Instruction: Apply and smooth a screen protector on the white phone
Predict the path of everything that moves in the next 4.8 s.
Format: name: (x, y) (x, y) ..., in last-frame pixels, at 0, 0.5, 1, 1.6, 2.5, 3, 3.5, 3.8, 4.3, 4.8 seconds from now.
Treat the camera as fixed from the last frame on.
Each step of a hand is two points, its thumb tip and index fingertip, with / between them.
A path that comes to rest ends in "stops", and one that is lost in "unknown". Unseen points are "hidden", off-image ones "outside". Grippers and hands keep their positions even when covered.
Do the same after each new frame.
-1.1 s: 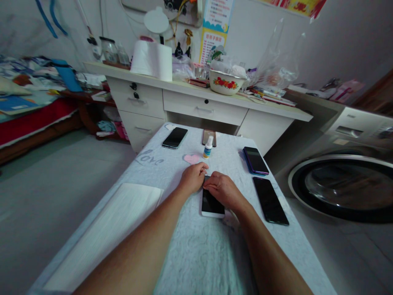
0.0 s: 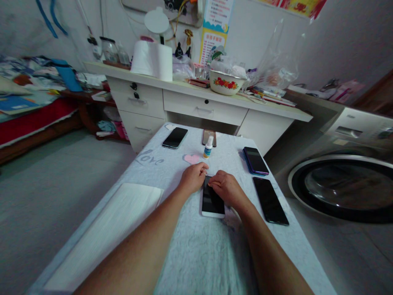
right hand: (212, 183)/(208, 187) (212, 191)/(205, 195) (216, 182)/(213, 184) (214, 178)/(211, 180) (208, 176)/(205, 176) (207, 184)/(203, 187) (209, 188)/(204, 193) (213, 181)/(210, 184) (216, 181)/(212, 184) (208, 194)/(205, 200)

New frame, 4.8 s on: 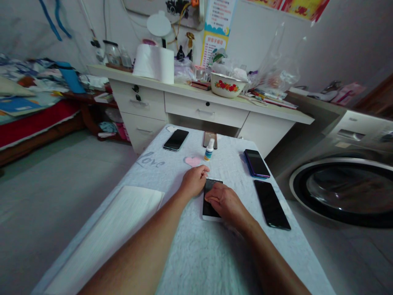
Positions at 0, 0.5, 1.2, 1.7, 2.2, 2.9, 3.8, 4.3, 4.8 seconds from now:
right hand: (209, 198)/(206, 203) (208, 193)/(204, 197) (210, 197)/(205, 201) (219, 186)/(215, 187) (220, 181)/(216, 184) (214, 193)/(209, 197) (225, 186)/(221, 187) (220, 186)/(216, 188) (218, 187)/(213, 188)

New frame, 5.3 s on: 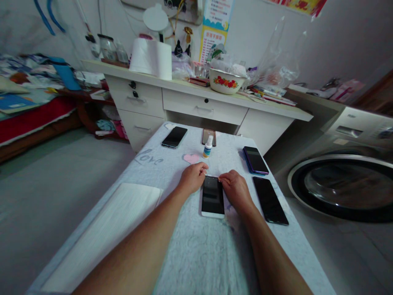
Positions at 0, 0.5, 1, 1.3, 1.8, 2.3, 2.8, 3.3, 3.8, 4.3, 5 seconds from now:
right hand: (222, 179)/(218, 180) (223, 187)/(220, 189) (224, 196)/(222, 198) (223, 188)/(219, 189) (219, 192)/(216, 195) (214, 196)/(208, 198) (222, 187)/(218, 189) (212, 189)/(208, 193) (211, 195)/(205, 198) (216, 185)/(213, 189) (205, 198)/(202, 203)

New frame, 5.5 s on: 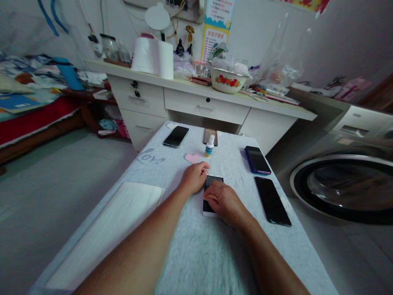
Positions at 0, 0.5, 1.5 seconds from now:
right hand: (206, 197)/(204, 201) (210, 196)/(206, 200) (226, 194)/(222, 196)

